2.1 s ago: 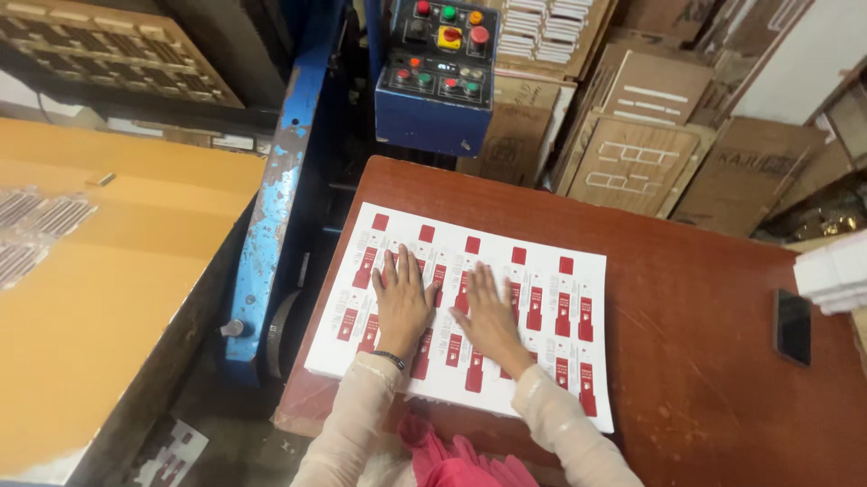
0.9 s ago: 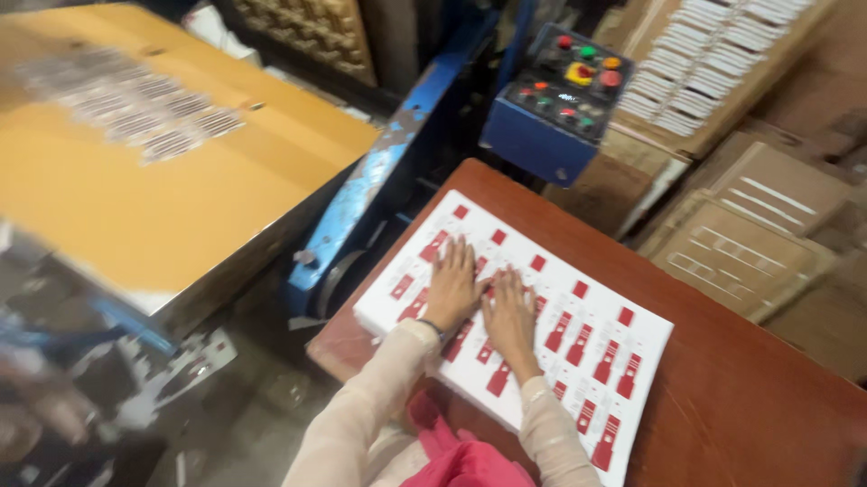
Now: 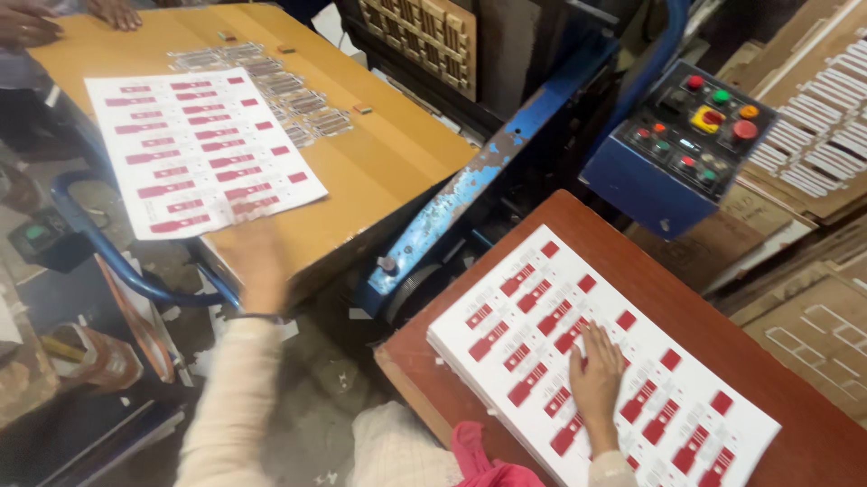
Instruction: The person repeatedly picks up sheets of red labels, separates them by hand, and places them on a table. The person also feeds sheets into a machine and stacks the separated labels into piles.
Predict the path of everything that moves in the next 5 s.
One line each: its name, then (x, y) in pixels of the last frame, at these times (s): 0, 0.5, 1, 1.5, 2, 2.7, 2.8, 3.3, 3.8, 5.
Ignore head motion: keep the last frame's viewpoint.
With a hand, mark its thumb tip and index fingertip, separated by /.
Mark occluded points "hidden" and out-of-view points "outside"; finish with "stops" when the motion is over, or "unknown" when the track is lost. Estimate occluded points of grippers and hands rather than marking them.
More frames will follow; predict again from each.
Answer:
white sheet of red labels: (203, 149) (214, 138) (378, 207) (526, 258) (573, 396) (582, 403) (586, 407) (586, 404) (593, 391) (593, 391)
left hand: (274, 234)/(267, 204) (203, 196)/(208, 188) (425, 342)/(443, 305) (364, 266)/(399, 253) (460, 326)/(470, 314) (439, 349)/(458, 288) (420, 376)/(453, 308) (439, 363)/(478, 329) (441, 388)/(478, 333) (549, 348)/(552, 307)
right hand: (576, 347)/(585, 327) (526, 347)/(530, 329) (455, 278)/(449, 273) (626, 383)/(634, 349) outside outside outside (736, 437)/(760, 438) (597, 371)/(637, 365) (622, 382)/(629, 373)

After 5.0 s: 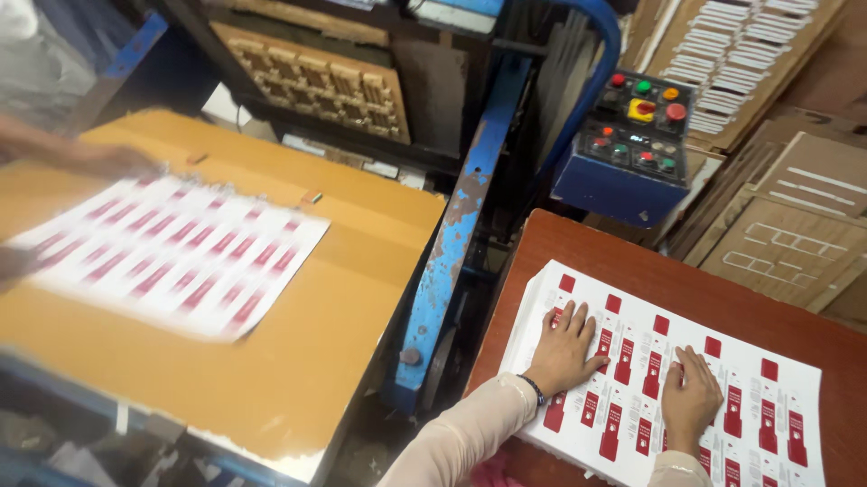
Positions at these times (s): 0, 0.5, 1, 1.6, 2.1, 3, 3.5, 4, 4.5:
white sheet of red labels: (176, 250) (176, 250) (176, 250) hidden hidden (257, 126) (399, 132) (680, 402) (684, 409)
white sheet of red labels: hidden hidden hidden hidden hidden hidden (213, 232) (213, 232) (235, 186)
left hand: (608, 360)/(591, 318) (605, 345)/(592, 310) (606, 343)/(588, 310) (577, 314)/(531, 289) (560, 300)/(523, 291) (472, 296)/(484, 298) (402, 276)/(444, 255) (550, 379)/(541, 361) (531, 452)/(539, 374)
right hand: (679, 362)/(679, 350) (670, 358)/(674, 343) (658, 362)/(659, 344) (649, 360)/(659, 337) (625, 370)/(636, 335) (358, 185)/(354, 156) (564, 173)/(541, 167) outside (826, 389)/(833, 362)

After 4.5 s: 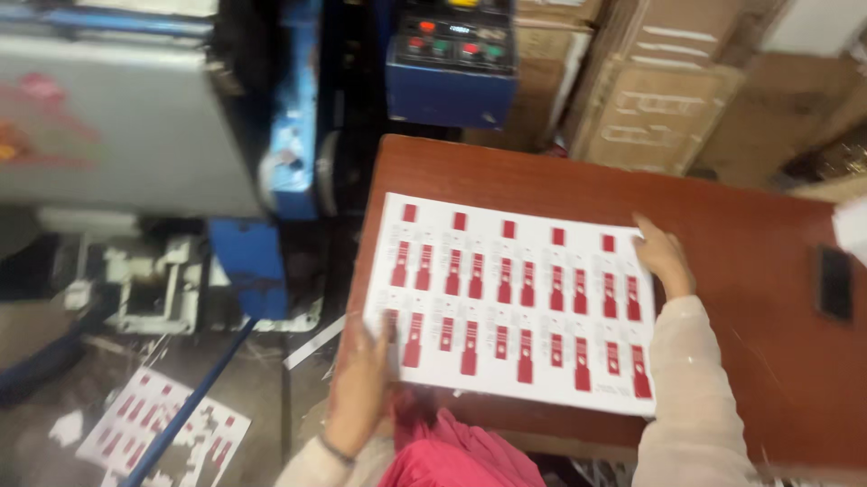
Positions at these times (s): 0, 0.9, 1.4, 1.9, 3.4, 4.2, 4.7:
white sheet of red labels: (515, 300) (445, 227) (445, 227) hidden hidden hidden hidden
white sheet of red labels: outside outside outside (502, 300) (469, 212) (469, 212) hidden
white sheet of red labels: hidden hidden outside outside outside (439, 241) (501, 279)
left hand: (392, 385)/(379, 313) (288, 252)/(313, 243) (183, 269)/(235, 240) (387, 310)/(382, 292) (325, 282)/(335, 279) (311, 286)/(330, 273) (371, 351)/(368, 289)
right hand: (637, 242)/(642, 216) (149, 139)/(143, 99) (171, 91)/(115, 98) (679, 372)/(648, 355) (142, 144)/(132, 110) (666, 329)/(627, 303) (633, 241)/(647, 210)

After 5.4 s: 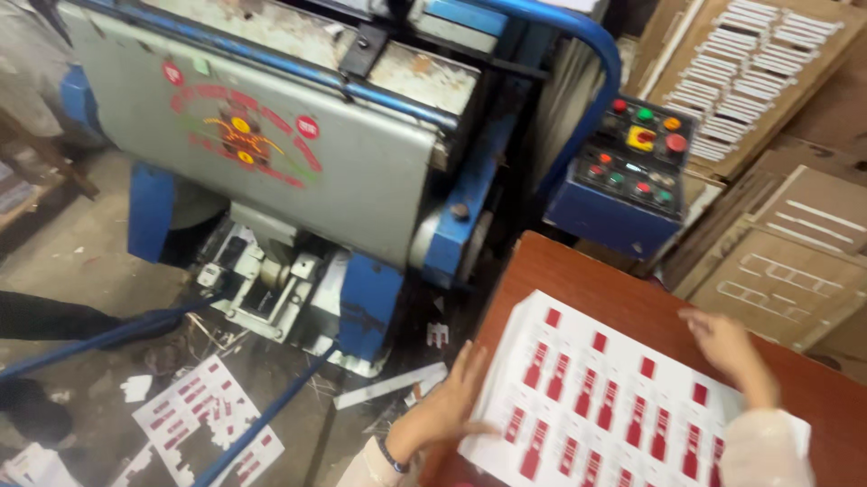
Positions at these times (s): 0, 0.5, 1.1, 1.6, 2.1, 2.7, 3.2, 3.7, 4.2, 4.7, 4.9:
white sheet of red labels: hidden (221, 116) (586, 327) (649, 457) (633, 447) (575, 368) (575, 368) (575, 368) hidden hidden hidden
white sheet of red labels: hidden hidden (189, 200) hidden hidden hidden (189, 119) (618, 368) (616, 431) (616, 433) (628, 422)
left hand: (488, 433)/(481, 351) (436, 384)/(433, 363) (366, 316)/(420, 305) (475, 446)/(467, 386) (468, 448)/(465, 407) (449, 412)/(446, 375) (404, 348)/(429, 344) (429, 322)/(467, 313) (492, 409)/(483, 345) (472, 429)/(466, 390) (488, 459)/(479, 392)
right hand: (686, 321)/(675, 307) (323, 187)/(323, 150) (792, 462)/(760, 442) outside (785, 424)/(779, 405) (578, 166)/(578, 153) (285, 135)/(259, 124) outside (789, 473)/(812, 436) (770, 420)/(776, 398) (726, 368)/(730, 343)

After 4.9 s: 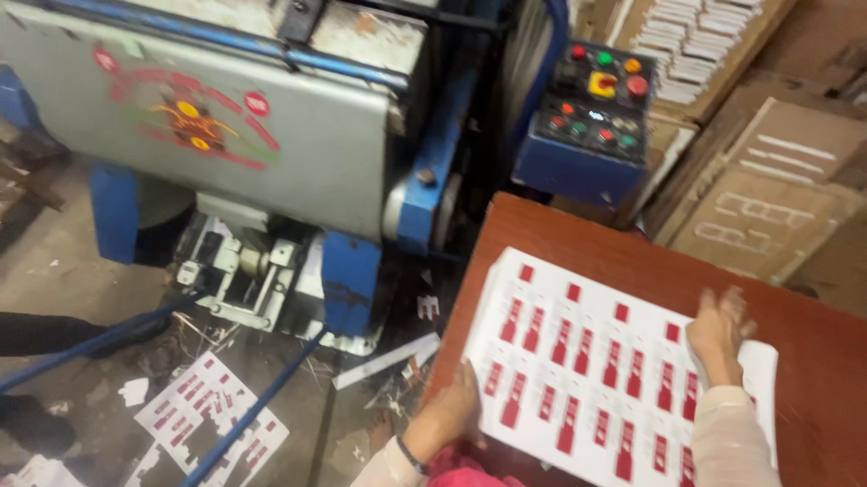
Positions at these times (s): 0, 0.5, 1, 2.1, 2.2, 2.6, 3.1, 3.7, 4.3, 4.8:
white sheet of red labels: hidden (181, 80) (387, 221) (609, 394) (610, 391) (575, 352) (575, 352) (575, 352) hidden hidden
white sheet of red labels: hidden hidden (92, 228) hidden hidden hidden (140, 120) (604, 349) (622, 390) (609, 383)
left hand: (475, 423)/(462, 360) (405, 350)/(397, 325) (312, 317)/(355, 298) (446, 402)/(444, 387) (449, 403)/(450, 388) (427, 366)/(416, 330) (422, 359)/(420, 346) (409, 323)/(440, 316) (451, 434)/(442, 379) (452, 400)/(451, 390)
right hand: (699, 310)/(702, 285) (317, 147)/(309, 118) (566, 242)/(531, 238) (745, 364)/(746, 335) (740, 367)/(754, 334) (598, 185)/(592, 173) (241, 164)/(214, 153) (806, 469)/(767, 432) (754, 359)/(767, 334) (726, 340)/(735, 311)

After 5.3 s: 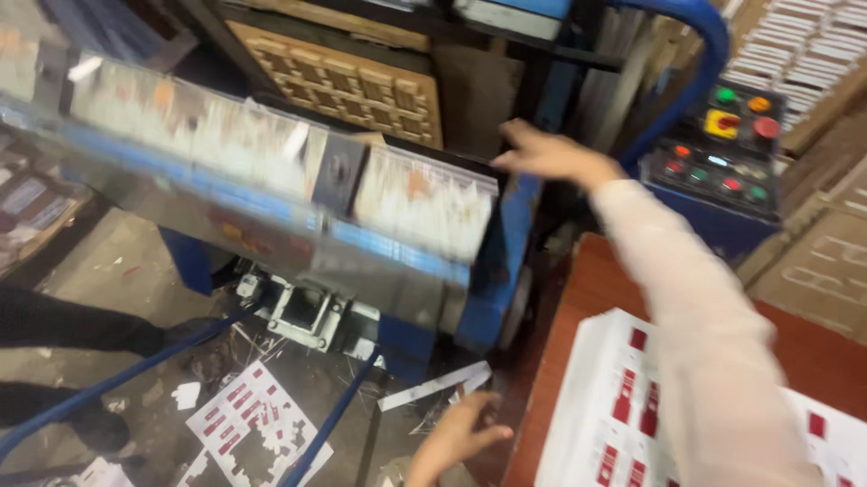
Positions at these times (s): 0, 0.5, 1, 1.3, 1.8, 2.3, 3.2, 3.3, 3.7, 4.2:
white sheet of red labels: hidden (285, 183) (738, 470) outside (719, 485) outside outside outside hidden hidden
white sheet of red labels: hidden (121, 307) (121, 307) hidden hidden hidden (808, 435) outside outside outside
left hand: (509, 434)/(494, 398) (431, 392)/(471, 388) (570, 440)/(560, 406) outside/(530, 429) (527, 473)/(525, 437) (511, 436)/(497, 376) (464, 368)/(520, 362) (531, 400)/(559, 385) outside/(538, 432) (531, 475)/(530, 444)
right hand: (508, 172)/(509, 136) (457, 194)/(425, 186) outside outside outside (662, 157)/(660, 151) outside outside outside outside

